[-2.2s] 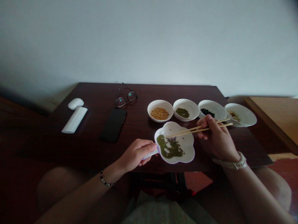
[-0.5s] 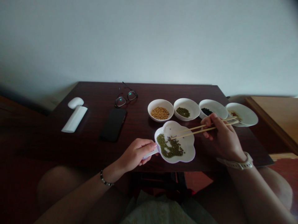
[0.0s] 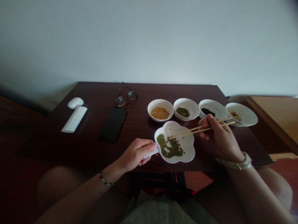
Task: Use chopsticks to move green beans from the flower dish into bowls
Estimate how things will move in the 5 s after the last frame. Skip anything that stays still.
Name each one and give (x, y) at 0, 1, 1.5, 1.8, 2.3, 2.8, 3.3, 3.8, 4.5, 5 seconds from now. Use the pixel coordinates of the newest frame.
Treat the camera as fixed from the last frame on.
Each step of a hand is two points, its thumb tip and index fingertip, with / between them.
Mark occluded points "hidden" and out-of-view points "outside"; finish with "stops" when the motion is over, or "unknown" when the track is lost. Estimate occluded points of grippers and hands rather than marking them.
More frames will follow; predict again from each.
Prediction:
pair of wooden chopsticks: (201, 129) (213, 123) (205, 128) (204, 129) (207, 127) (207, 128) (206, 128) (204, 129) (214, 122) (214, 122)
right hand: (208, 115)/(204, 127) (225, 110)/(222, 120) (211, 114)/(207, 126) (210, 115)/(205, 127) (212, 113)/(209, 125) (213, 113)/(210, 126) (211, 114)/(208, 126) (210, 114)/(206, 127) (226, 109)/(225, 119) (227, 109)/(223, 121)

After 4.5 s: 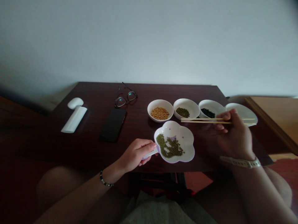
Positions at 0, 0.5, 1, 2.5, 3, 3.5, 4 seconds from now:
pair of wooden chopsticks: (217, 121) (218, 121) (204, 129) stops
right hand: (230, 108)/(229, 118) (231, 107)/(227, 120) (209, 114)/(207, 127) stops

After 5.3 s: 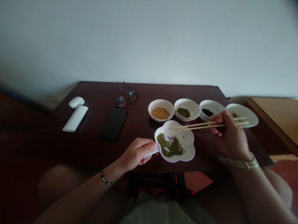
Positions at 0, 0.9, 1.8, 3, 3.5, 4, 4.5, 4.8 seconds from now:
pair of wooden chopsticks: (211, 124) (205, 130) (208, 127) (217, 121) (216, 122) (213, 125) (207, 128) (205, 129)
right hand: (224, 110)/(221, 122) (210, 116)/(207, 128) (218, 113)/(215, 124) (229, 108)/(228, 118) (228, 109)/(226, 119) (223, 111)/(220, 122) (214, 115)/(209, 127) (212, 115)/(207, 127)

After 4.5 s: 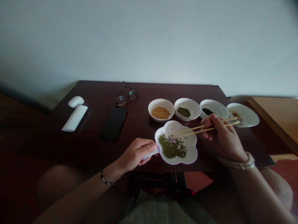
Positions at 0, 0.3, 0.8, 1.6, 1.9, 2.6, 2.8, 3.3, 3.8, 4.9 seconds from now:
pair of wooden chopsticks: (205, 128) (203, 129) (205, 128) (217, 119) (207, 128) (206, 128) (206, 129) (208, 128) (211, 128) (223, 130)
right hand: (212, 115)/(207, 127) (210, 115)/(205, 127) (213, 114)/(209, 126) (230, 109)/(230, 116) (213, 113)/(210, 126) (215, 114)/(208, 127) (214, 114)/(208, 127) (215, 113)/(211, 126) (217, 113)/(213, 127) (227, 113)/(227, 129)

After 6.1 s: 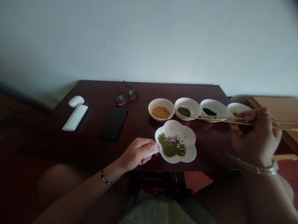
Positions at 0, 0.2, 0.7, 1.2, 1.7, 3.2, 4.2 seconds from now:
pair of wooden chopsticks: (239, 121) (238, 119) (223, 129) (224, 129) (221, 126) (206, 129) (211, 129)
right hand: (259, 105)/(250, 122) (259, 107)/(246, 122) (228, 113)/(224, 128) (229, 111)/(225, 127) (231, 110)/(230, 123) (212, 115)/(208, 128) (218, 113)/(215, 127)

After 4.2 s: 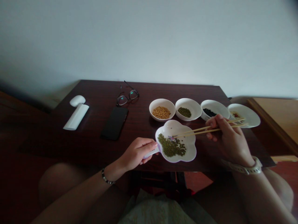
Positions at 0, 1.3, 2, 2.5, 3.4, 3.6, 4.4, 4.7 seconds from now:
pair of wooden chopsticks: (209, 129) (213, 129) (227, 119) (206, 130) (205, 131) (206, 129) (216, 125) (205, 130)
right hand: (216, 114)/(213, 128) (216, 114)/(216, 127) (244, 108)/(238, 119) (213, 115)/(210, 128) (212, 116)/(208, 129) (216, 114)/(212, 127) (228, 110)/(224, 122) (212, 115)/(209, 128)

